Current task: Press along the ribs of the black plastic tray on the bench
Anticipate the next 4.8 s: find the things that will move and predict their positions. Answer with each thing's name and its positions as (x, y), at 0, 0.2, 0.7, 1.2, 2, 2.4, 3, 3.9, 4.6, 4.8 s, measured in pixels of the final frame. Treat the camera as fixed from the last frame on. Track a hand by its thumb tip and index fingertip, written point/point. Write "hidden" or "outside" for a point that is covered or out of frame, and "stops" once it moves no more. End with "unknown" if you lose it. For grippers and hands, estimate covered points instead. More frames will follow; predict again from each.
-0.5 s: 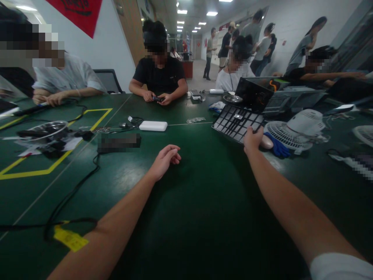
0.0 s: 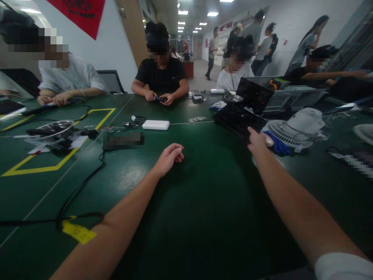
black ribbed plastic tray: (245, 118) (249, 115) (237, 128) (233, 123) (194, 163) stops
left hand: (182, 149)/(183, 150) (183, 149)/(184, 151) (184, 150)/(185, 152) (177, 144)/(180, 143) (178, 155)/(174, 150) (178, 155)/(175, 151) (178, 155)/(176, 151) (178, 156)/(176, 152) (179, 155)/(175, 150) (181, 154)/(174, 143)

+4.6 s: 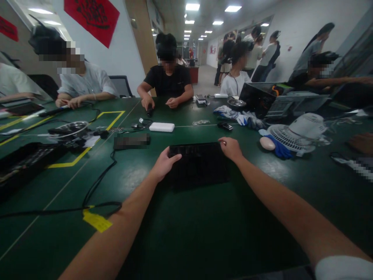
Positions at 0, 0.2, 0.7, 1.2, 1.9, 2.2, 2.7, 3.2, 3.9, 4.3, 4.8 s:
black ribbed plastic tray: (198, 163) (199, 164) (203, 167) (190, 166) (192, 167) (192, 162) (192, 165) (194, 166) (195, 167) stops
small black plastic bracket: (225, 126) (225, 126) (225, 126) (225, 126) (225, 126) (225, 127) (219, 144) (223, 133) (199, 144) (197, 148) (196, 152)
left hand: (183, 155)/(180, 150) (185, 154)/(178, 143) (213, 144)/(207, 150) unknown
right hand: (222, 142)/(217, 141) (217, 148)/(212, 146) (210, 151)/(209, 150) (206, 150)/(209, 156) (224, 135)/(229, 131) (222, 130)/(232, 125) (219, 149)/(225, 146) (223, 135)/(221, 142) (195, 154)/(191, 147) (194, 156)/(191, 152) (194, 159)/(200, 159)

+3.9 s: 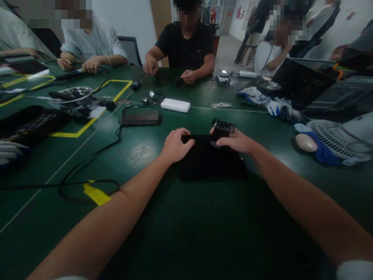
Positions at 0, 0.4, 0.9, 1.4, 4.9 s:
black ribbed plastic tray: (212, 158) (214, 159) (213, 160) (212, 158) (203, 148)
small black plastic bracket: (221, 131) (219, 136) (216, 141) (213, 143) hidden
right hand: (216, 143)/(211, 134) (215, 145)/(210, 140) (213, 149)/(220, 149) (245, 118)/(237, 124) (232, 139)/(230, 147)

